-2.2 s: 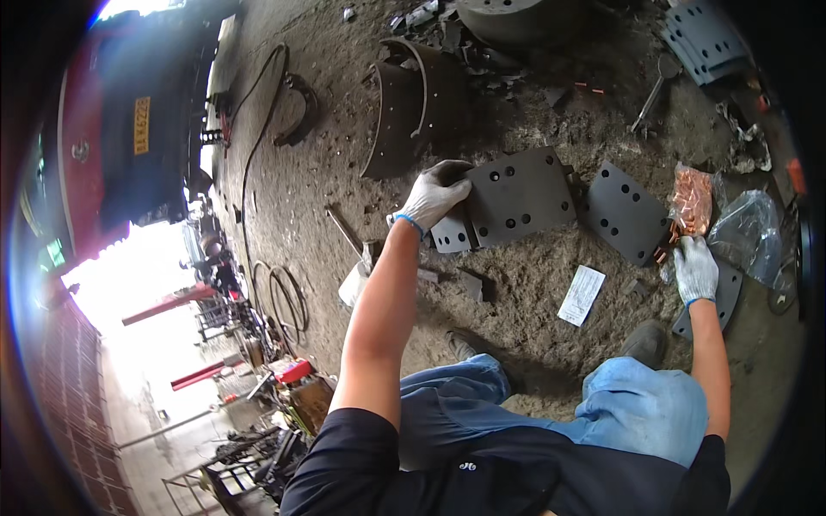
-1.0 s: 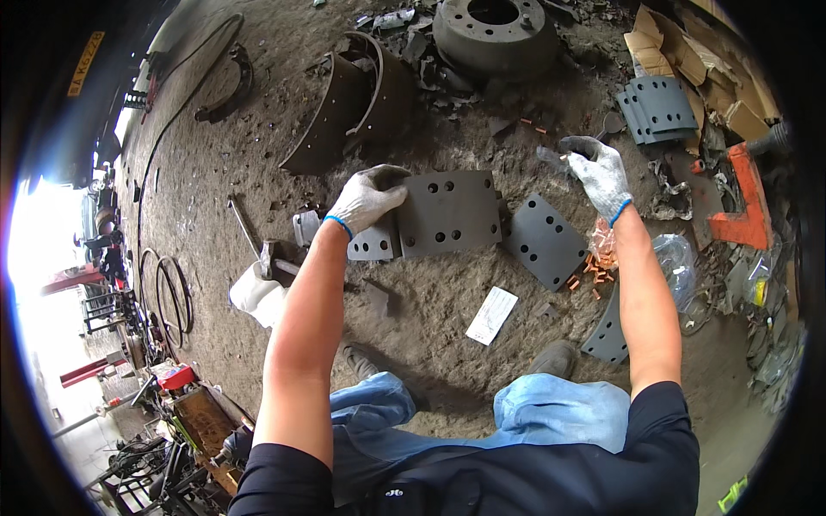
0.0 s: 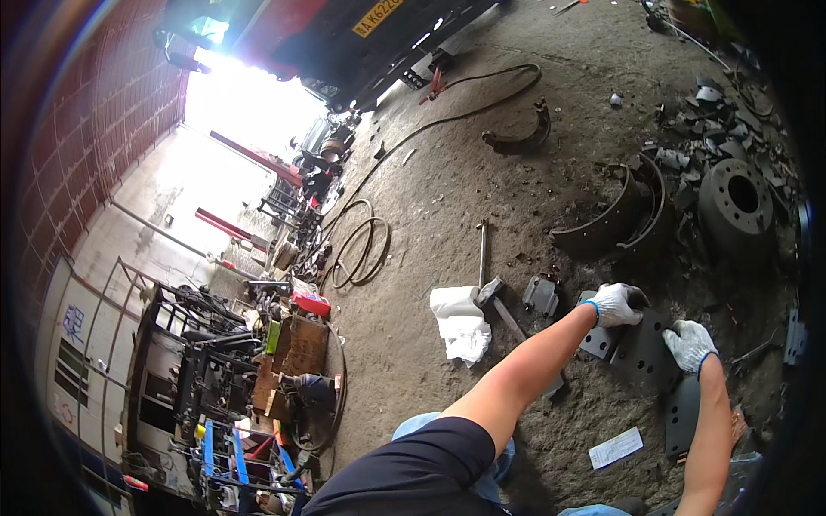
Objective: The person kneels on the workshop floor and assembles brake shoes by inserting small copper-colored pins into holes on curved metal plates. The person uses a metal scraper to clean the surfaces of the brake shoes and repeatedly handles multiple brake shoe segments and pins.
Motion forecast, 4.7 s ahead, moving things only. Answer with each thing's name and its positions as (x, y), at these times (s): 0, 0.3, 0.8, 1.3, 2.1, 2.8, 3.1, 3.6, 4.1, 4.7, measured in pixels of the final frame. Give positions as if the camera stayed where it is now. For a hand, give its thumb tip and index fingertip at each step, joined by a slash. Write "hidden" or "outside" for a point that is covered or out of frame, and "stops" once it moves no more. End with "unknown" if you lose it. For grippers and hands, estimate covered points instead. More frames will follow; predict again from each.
left hand: (638, 318)/(642, 305) (634, 321)/(639, 308) (636, 321)/(640, 308) (629, 317)/(632, 304) (655, 309)/(653, 302) (658, 329)/(653, 316) (642, 340)/(653, 296) (599, 369)/(630, 320) stops
right hand: (666, 335)/(673, 333) (664, 339)/(671, 331) (669, 335)/(672, 324) (660, 329)/(670, 322) (696, 465)/(699, 466) (677, 462)/(682, 457) (653, 385)/(652, 380) (640, 373)/(644, 364) (643, 370)/(657, 364) (726, 346)/(727, 352)

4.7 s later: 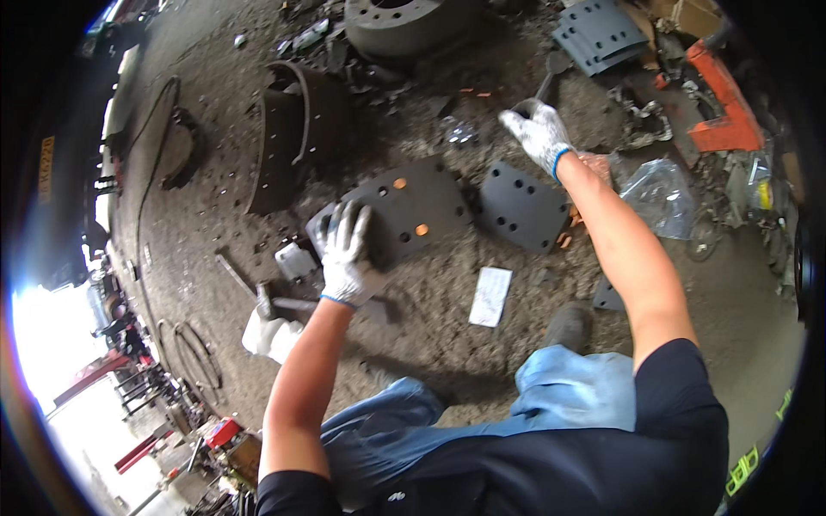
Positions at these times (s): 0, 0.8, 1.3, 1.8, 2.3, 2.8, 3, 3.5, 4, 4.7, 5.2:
metal scraper with wide flat blade: (547, 83) (530, 103) (494, 177) (491, 108) (460, 130) (463, 108) (471, 117) (471, 104) (448, 135) (484, 98) (479, 83)
left hand: (392, 261)/(370, 204) (400, 248)/(375, 187) (405, 245)/(376, 183) (404, 247)/(378, 187) (403, 255)/(376, 196) (403, 249)/(375, 191) (407, 249)/(378, 189) (403, 247)/(376, 187) (400, 254)/(376, 196) (404, 246)/(374, 184) (403, 247)/(375, 185)
right hand: (505, 117)/(516, 119) (466, 130)/(463, 126) (434, 199)/(430, 195) (426, 149)/(426, 149) (412, 154)/(414, 149) (413, 137)/(409, 134) (432, 121)/(430, 124) (436, 107)/(436, 109) (416, 129)/(417, 124) (416, 123)/(417, 109) (413, 116)/(416, 121)

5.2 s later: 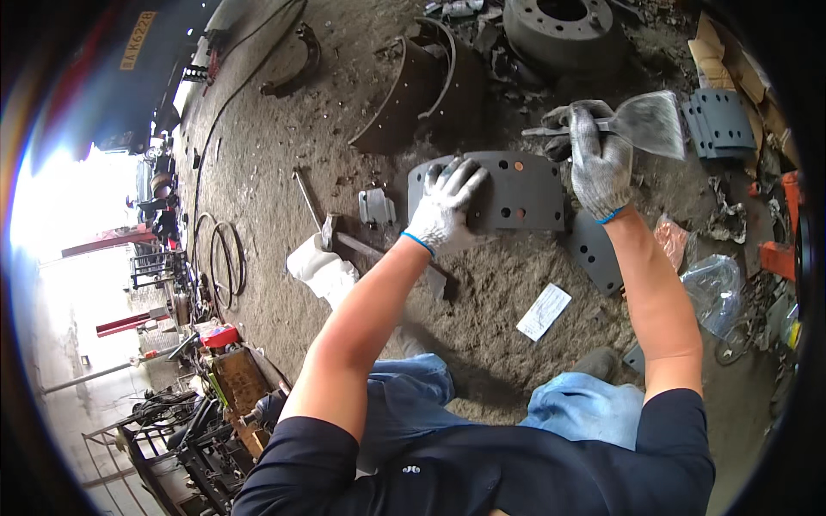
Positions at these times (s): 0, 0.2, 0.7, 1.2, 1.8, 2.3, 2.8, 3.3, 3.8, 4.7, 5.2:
metal scraper with wide flat blade: (614, 125) (587, 126) (579, 130) (611, 120) (627, 110) (591, 105) (596, 110) (584, 103) (622, 114) (671, 133) (671, 133)
curved brake shoe with gray perforated lining: (503, 191) (504, 193) (501, 192) (503, 194) (506, 195) (504, 192) (508, 195) (491, 203) (501, 193) (502, 201) (498, 199)
small copper pin: hidden hidden hidden hidden hidden hidden hidden hidden hidden (566, 214) (548, 223)
left hand: (485, 237)/(485, 172) (478, 235)/(480, 173) (486, 236)/(484, 170) (484, 237)/(484, 171) (486, 236)/(486, 167) (486, 232)/(485, 163) (487, 239)/(490, 172) (465, 239)/(473, 180) (477, 234)/(475, 173) (474, 244)/(470, 184) (466, 240)/(469, 180)
right hand: (549, 127)/(548, 133) (542, 129)/(541, 134) (534, 141)/(534, 146) (572, 98)/(571, 130) (574, 96)/(566, 113) (557, 98)/(550, 113) (554, 112)/(547, 110) (562, 112)/(554, 125) (623, 123)/(632, 117) (573, 218)/(567, 211) (553, 226)/(552, 216)

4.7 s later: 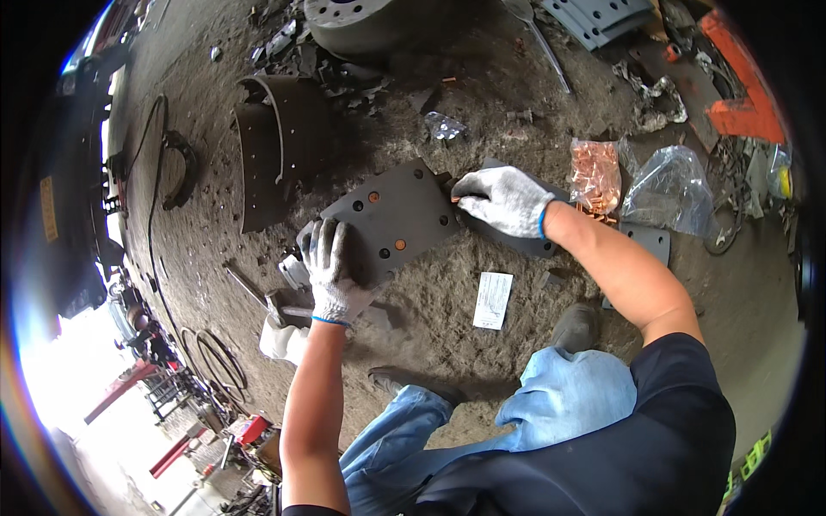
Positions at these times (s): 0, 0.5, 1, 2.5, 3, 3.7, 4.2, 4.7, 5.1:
curved brake shoe with gray perforated lining: (387, 219) (383, 218) (384, 214) (376, 189) (376, 191) (377, 193) (375, 190) stops
small copper pin: (456, 200) (442, 219) (443, 215) hidden hidden hidden hidden hidden hidden
left hand: (384, 273)/(344, 224) (375, 273)/(342, 220) (372, 269)/(343, 214) (365, 236)/(326, 181) (368, 240)/(328, 185) (375, 236)/(334, 186) (366, 234)/(329, 180) (361, 227)/(328, 174) (359, 229)/(326, 177)
right hand: (464, 203)/(457, 195) (448, 220)/(444, 208) (447, 218)/(448, 204) (448, 218)/(435, 188) (441, 203)/(437, 188) (443, 195)/(446, 188) (441, 215)/(438, 188) (449, 211)/(436, 186) (448, 213)/(433, 183)

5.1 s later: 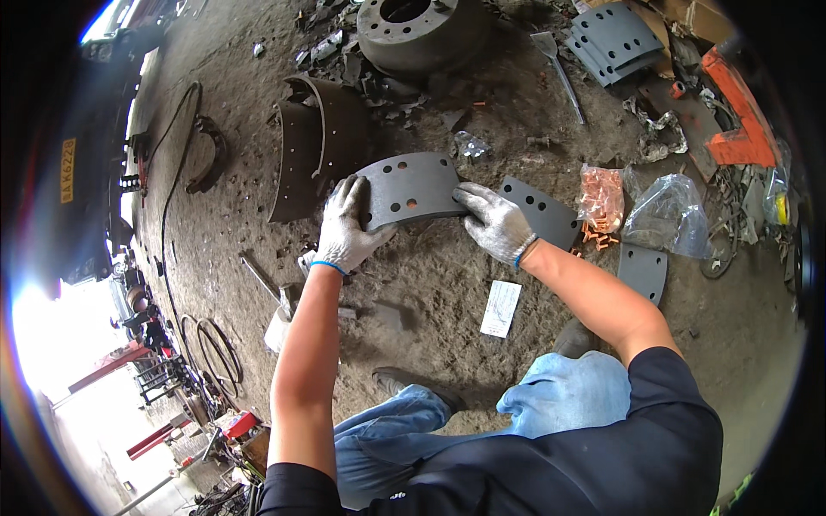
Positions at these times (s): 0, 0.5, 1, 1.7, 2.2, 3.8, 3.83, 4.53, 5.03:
curved brake shoe with gray perforated lining: (405, 188) (407, 192) (407, 213) (404, 225) (399, 228) (415, 221) (414, 222) (409, 234) (398, 247)
small copper pin: hidden hidden (462, 220) (472, 221) (465, 227) (459, 211) (449, 211) (408, 225) (381, 217)
left hand: (386, 227)/(361, 176) (385, 230)/(360, 181) (394, 261)/(361, 204) (393, 273)/(359, 219) (390, 276)/(351, 221) (379, 238)/(347, 198) (380, 238)/(350, 197) (368, 223)/(372, 205) (374, 221)/(372, 198)
right hand: (469, 220)/(458, 192) (469, 224)/(461, 197) (470, 233)/(466, 213) (480, 230)/(473, 221) (475, 232)/(466, 228) (469, 213)/(463, 212) (457, 210)/(452, 209) (417, 224)/(416, 217) (383, 216)/(388, 215)

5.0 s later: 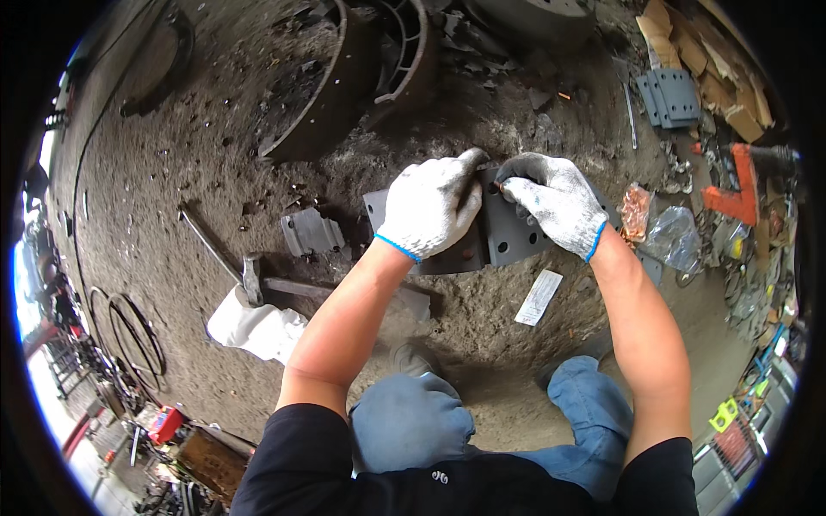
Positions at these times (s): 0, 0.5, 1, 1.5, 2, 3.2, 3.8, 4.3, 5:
curved brake shoe with gray perforated lining: (510, 226) (514, 221) (519, 221) (516, 221) (519, 215) (520, 211) (523, 205) (516, 207) (521, 199)
small copper pin: (564, 95) (564, 95) (564, 95) (564, 95) (564, 95) (578, 115) (518, 250) hidden hidden
left hand: (476, 185)/(479, 156) (482, 187)/(478, 148) (490, 191)/(476, 156) (497, 211)/(477, 158) (501, 171)/(481, 170) (491, 200)/(474, 175) (514, 194)/(479, 161) (515, 193)/(480, 175) (500, 188)/(475, 164)
right hand: (513, 185)/(501, 184) (505, 182)/(500, 171) (497, 185)/(506, 174) (501, 185)/(515, 174) (510, 178)/(518, 170) (574, 118)/(577, 119) (526, 250)/(517, 241) (521, 244)/(516, 232) (506, 242)/(517, 221)

